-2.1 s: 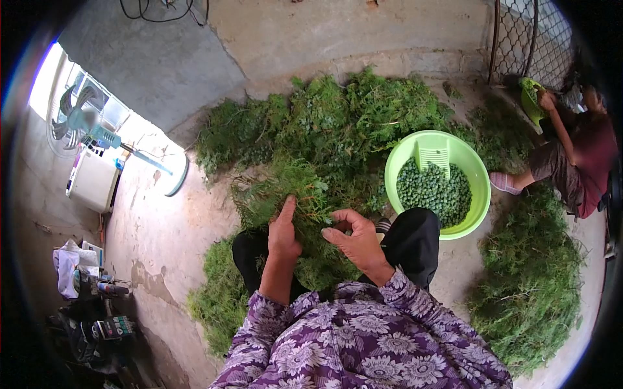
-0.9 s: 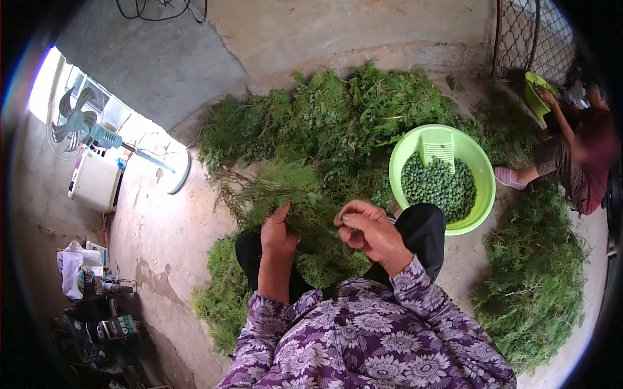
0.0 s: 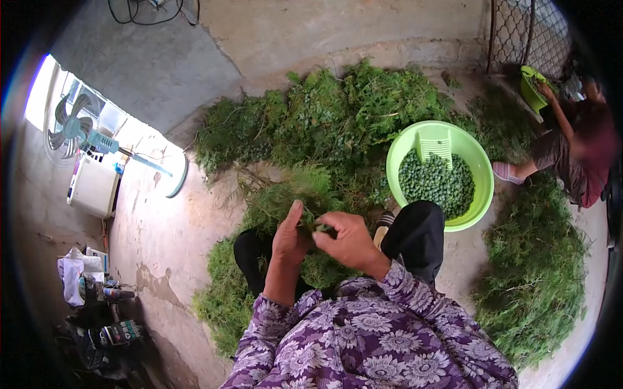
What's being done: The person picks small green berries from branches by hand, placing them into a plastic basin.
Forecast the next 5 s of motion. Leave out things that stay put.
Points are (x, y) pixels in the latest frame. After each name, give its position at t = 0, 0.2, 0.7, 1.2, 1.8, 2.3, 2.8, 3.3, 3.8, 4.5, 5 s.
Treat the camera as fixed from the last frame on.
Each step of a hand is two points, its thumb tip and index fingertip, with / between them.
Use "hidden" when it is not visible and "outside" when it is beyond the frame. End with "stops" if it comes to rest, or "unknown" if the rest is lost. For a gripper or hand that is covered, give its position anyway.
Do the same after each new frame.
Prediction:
large leafy cypress branch: (294, 202) (293, 208) (292, 211) (266, 206) (301, 205) (303, 206) (307, 206) (306, 212) (308, 217) (306, 219) (314, 220)
left hand: (300, 205)/(306, 200) (302, 207)/(307, 206) (299, 208)/(302, 205) (260, 198)/(265, 195) (267, 200)/(285, 190) (272, 202)/(290, 191) (284, 202)/(298, 194) (291, 210)/(298, 206) (303, 208)/(306, 208) (296, 208)/(302, 205) (314, 231)/(313, 211)
right hand: (318, 234)/(321, 221) (313, 242)/(314, 236) (317, 232)/(313, 236) (321, 258)/(318, 264) (439, 173)/(442, 167) (338, 239)/(341, 221) (336, 233)/(337, 216) (352, 218)/(360, 219) (358, 214)/(361, 222) (390, 207)/(398, 183) (337, 222)/(336, 207)

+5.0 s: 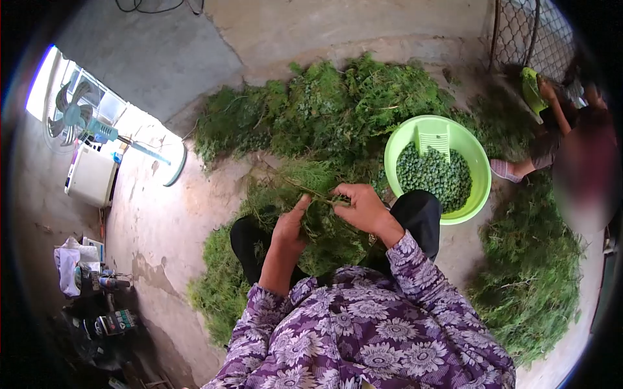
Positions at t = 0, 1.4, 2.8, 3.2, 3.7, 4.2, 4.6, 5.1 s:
large leafy cypress branch: (311, 204) (329, 225) (326, 212) (328, 210) (328, 217) (328, 220) (324, 211) (324, 211)
left hand: (312, 215)/(311, 195) (318, 220)/(320, 214) (309, 220)/(308, 209) (316, 219)/(314, 210) (317, 226)/(315, 217) (314, 231)/(315, 217) (313, 216)/(311, 206) (317, 219)/(317, 206)
right hand: (335, 206)/(335, 192) (332, 194)/(336, 178) (321, 225)/(336, 207) (322, 223)/(334, 207) (322, 222)/(324, 200) (338, 226)/(325, 214) (329, 219)/(329, 207) (329, 227)/(323, 221)

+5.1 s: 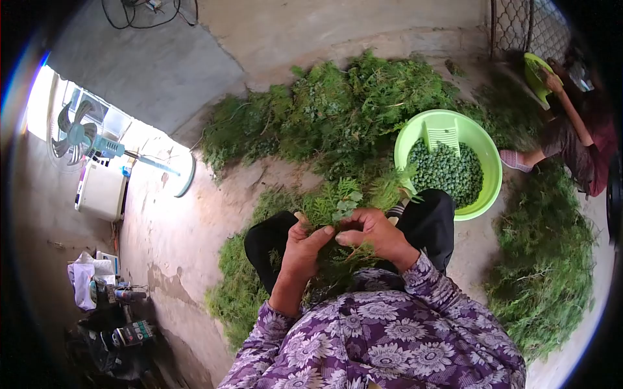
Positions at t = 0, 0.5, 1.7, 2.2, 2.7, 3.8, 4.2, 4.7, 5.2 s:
large leafy cypress branch: (337, 219) (336, 219) (337, 213) (342, 213) (345, 213) (323, 196) (302, 183) (355, 187) (382, 193)
left hand: (330, 228)/(329, 215) (320, 221)/(320, 213) (329, 218)/(331, 215) (336, 218)/(340, 215) (337, 212)/(341, 208) (245, 211)/(262, 199) (222, 218)/(226, 202) (340, 239)/(345, 224) (369, 282)/(380, 248)
right hand: (343, 235)/(336, 229) (349, 211)/(348, 207) (328, 206)/(346, 183) (330, 204)/(345, 182) (336, 189)/(347, 179) (475, 150)/(470, 153) (464, 162)/(461, 164) (362, 215)/(345, 194) (359, 180)/(343, 192)

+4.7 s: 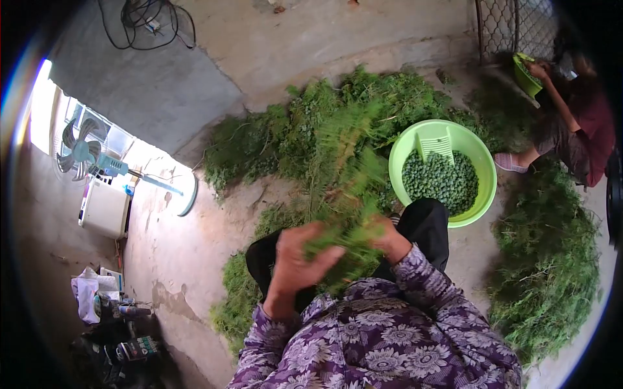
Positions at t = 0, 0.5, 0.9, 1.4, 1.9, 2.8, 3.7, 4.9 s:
large leafy cypress branch: (343, 199) (369, 203) (364, 213) (269, 207) hidden hidden hidden hidden
left hand: (328, 247)/(332, 232) (360, 287)/(366, 253) (335, 246)/(312, 204) (253, 240)/(228, 214) (219, 294)/(205, 287) (302, 196)/(299, 185) (284, 185)/(282, 174) (306, 178)/(305, 160)
right hand: (350, 224)/(334, 206) (347, 193)/(332, 204) (340, 197)/(324, 218) (356, 213)/(353, 211) (395, 192)/(392, 195) (345, 212)/(346, 217) (344, 227)/(346, 224) (330, 186)/(327, 185)

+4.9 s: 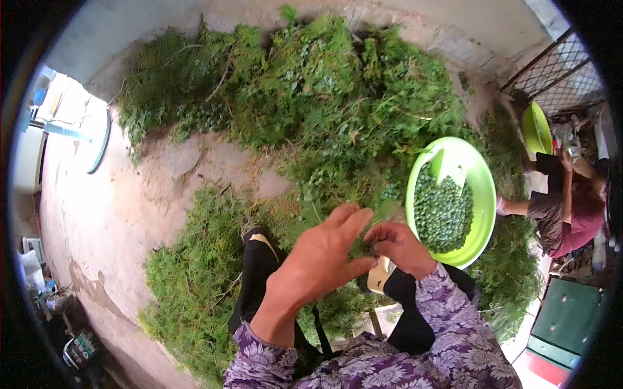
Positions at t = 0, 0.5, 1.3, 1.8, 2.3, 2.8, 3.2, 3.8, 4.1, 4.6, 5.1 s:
small cypress sprig: (368, 255) (376, 257) (331, 259) (358, 241) (382, 243) (395, 219) (400, 218) (380, 199) (374, 200) (377, 202) (387, 214)
left hand: (370, 263)/(367, 213) (374, 252)/(361, 239) (354, 205)/(356, 215) (369, 194)/(370, 205) (364, 212)/(361, 215) (383, 213)/(381, 220) (396, 220)/(391, 226) (375, 206)/(365, 214) (373, 209)/(365, 217) (388, 218)/(383, 215) (388, 218)/(386, 214)
right hand: (374, 248)/(367, 240) (384, 238)/(375, 228) (423, 187)/(417, 185) (435, 191)/(429, 187) (387, 224)/(380, 195) (399, 213)/(401, 194) (402, 212)/(407, 193) (408, 201)/(406, 190) (386, 217)/(390, 201) (392, 202)/(389, 199) (418, 174)/(415, 176)

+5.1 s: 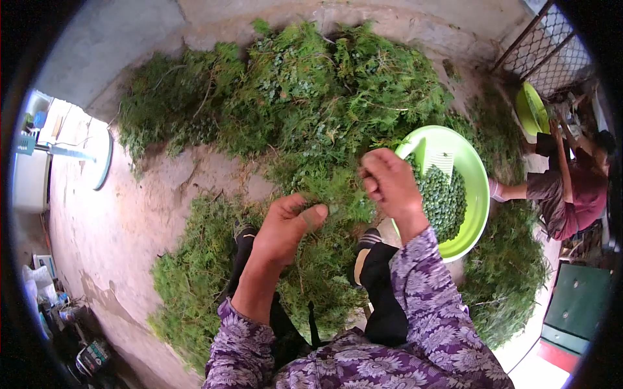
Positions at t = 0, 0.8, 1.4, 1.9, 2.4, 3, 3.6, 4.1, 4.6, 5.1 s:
small cypress sprig: (326, 202) (313, 192) (287, 190) (254, 186) (252, 189) (302, 199) (303, 202) (298, 201) (302, 207) (248, 192)
left hand: (325, 206)/(327, 202) (319, 197)/(322, 194) (279, 180)/(276, 191) (240, 174)/(244, 187) (238, 177)/(249, 185) (315, 197)/(309, 195) (314, 195)/(311, 195) (305, 198)/(295, 197) (302, 193)/(301, 196) (238, 183)/(241, 180)
right hand: (364, 162)/(363, 165) (333, 200)/(333, 186) (390, 165)/(394, 160) (370, 178)/(371, 167) (315, 195)/(309, 188) (324, 192)/(323, 183) (330, 187)/(327, 183) (326, 200)/(320, 183) (324, 201)/(324, 191) (412, 153)/(414, 156)

